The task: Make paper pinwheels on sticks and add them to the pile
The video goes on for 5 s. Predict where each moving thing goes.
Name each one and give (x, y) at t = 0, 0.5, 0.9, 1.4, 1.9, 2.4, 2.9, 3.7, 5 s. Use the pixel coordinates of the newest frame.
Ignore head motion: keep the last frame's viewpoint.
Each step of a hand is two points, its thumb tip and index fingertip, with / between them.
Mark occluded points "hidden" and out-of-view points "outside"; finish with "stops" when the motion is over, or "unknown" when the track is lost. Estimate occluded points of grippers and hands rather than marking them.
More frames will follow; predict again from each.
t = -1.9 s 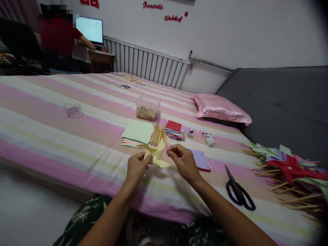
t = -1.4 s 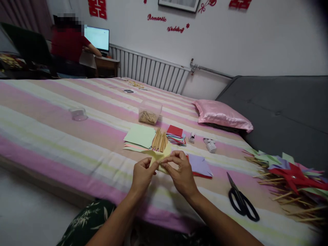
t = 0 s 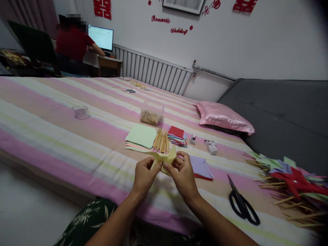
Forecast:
yellow paper pinwheel: (164, 159) (166, 162) (168, 163) (178, 158) (189, 151) (190, 152) (189, 152) (188, 152) (197, 155)
left hand: (163, 163)/(164, 162) (163, 165)/(163, 164) (164, 164)/(164, 165) (159, 160)/(160, 160) (161, 147)/(161, 148) (165, 144)/(161, 143) (161, 144)/(160, 144) (163, 144)/(160, 142) (167, 162)/(165, 167)
right hand: (165, 162)/(173, 154) (163, 165)/(162, 161) (165, 164)/(164, 162) (176, 158)/(175, 157) (189, 152)/(187, 151) (190, 151)/(190, 151) (190, 152)/(188, 150) (190, 152)/(188, 151) (199, 154)/(194, 151)

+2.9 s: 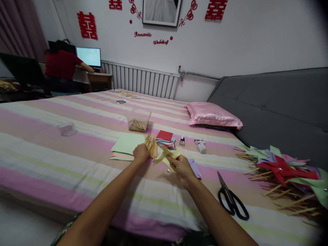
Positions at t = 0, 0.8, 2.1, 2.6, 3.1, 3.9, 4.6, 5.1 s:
yellow paper pinwheel: (168, 156) (166, 156) (167, 159) (155, 170) (152, 171) (145, 180) stops
wooden stick: hidden hidden (147, 163) (148, 163) (148, 162) (145, 171) stops
left hand: (147, 151)/(146, 151) (149, 151)/(146, 150) (143, 169)/(143, 174) (139, 173)/(140, 177) (140, 174)/(141, 177) (137, 175)/(139, 176) stops
right hand: (167, 156)/(168, 155) (166, 156)/(167, 155) (167, 157)/(167, 155) (159, 166)/(157, 166) (158, 167)/(155, 166) (154, 175)/(149, 173) stops

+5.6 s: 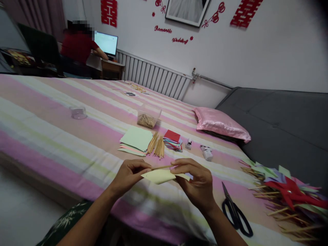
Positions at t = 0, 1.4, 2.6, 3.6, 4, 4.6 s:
yellow paper pinwheel: (165, 176) (166, 176) (172, 155) (170, 151) stops
right hand: (173, 174)/(172, 173) (174, 177)/(173, 175) (180, 158)/(182, 150) (170, 162)/(176, 157) (185, 154)/(190, 150) (173, 161)/(178, 155)

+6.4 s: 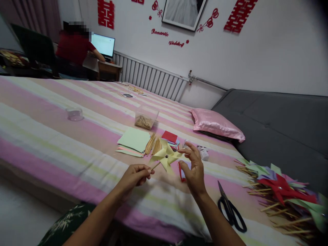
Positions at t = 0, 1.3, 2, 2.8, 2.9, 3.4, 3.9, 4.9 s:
yellow paper pinwheel: (167, 156) (164, 155) (166, 158) (169, 160) (169, 161) (169, 162) (174, 159) (171, 153)
left hand: (153, 170)/(154, 174) (150, 169)/(151, 173) (151, 171)/(152, 175) (151, 174)/(153, 176) (151, 174)/(153, 176) (151, 175)/(154, 177) (150, 171)/(153, 173) (147, 172)/(151, 175)
right hand: (181, 160)/(179, 152) (176, 160)/(176, 153) (172, 165)/(174, 161) (170, 163)/(171, 161) (170, 163)/(171, 162) (170, 165)/(171, 163) (173, 161)/(173, 159) (180, 159)/(180, 149)

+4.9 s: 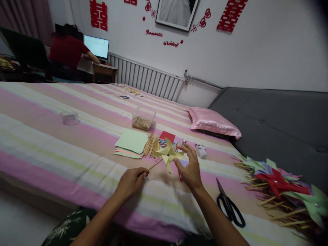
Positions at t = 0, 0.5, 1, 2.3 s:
yellow paper pinwheel: (169, 154) (166, 154) (169, 155) (160, 146)
wooden stick: (154, 165) (153, 165) (154, 165) (148, 161)
small metal pin: (168, 154) (166, 154) (168, 155) (159, 145)
right hand: (177, 159)/(177, 149) (172, 160)/(175, 156) (171, 160)/(173, 159) (182, 157)/(185, 147)

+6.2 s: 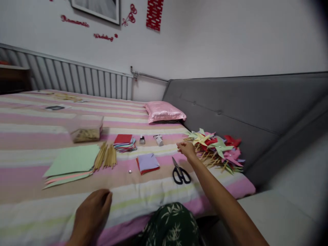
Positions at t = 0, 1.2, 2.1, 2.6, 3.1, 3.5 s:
left hand: (110, 194)/(109, 194) (103, 186)/(103, 188) stops

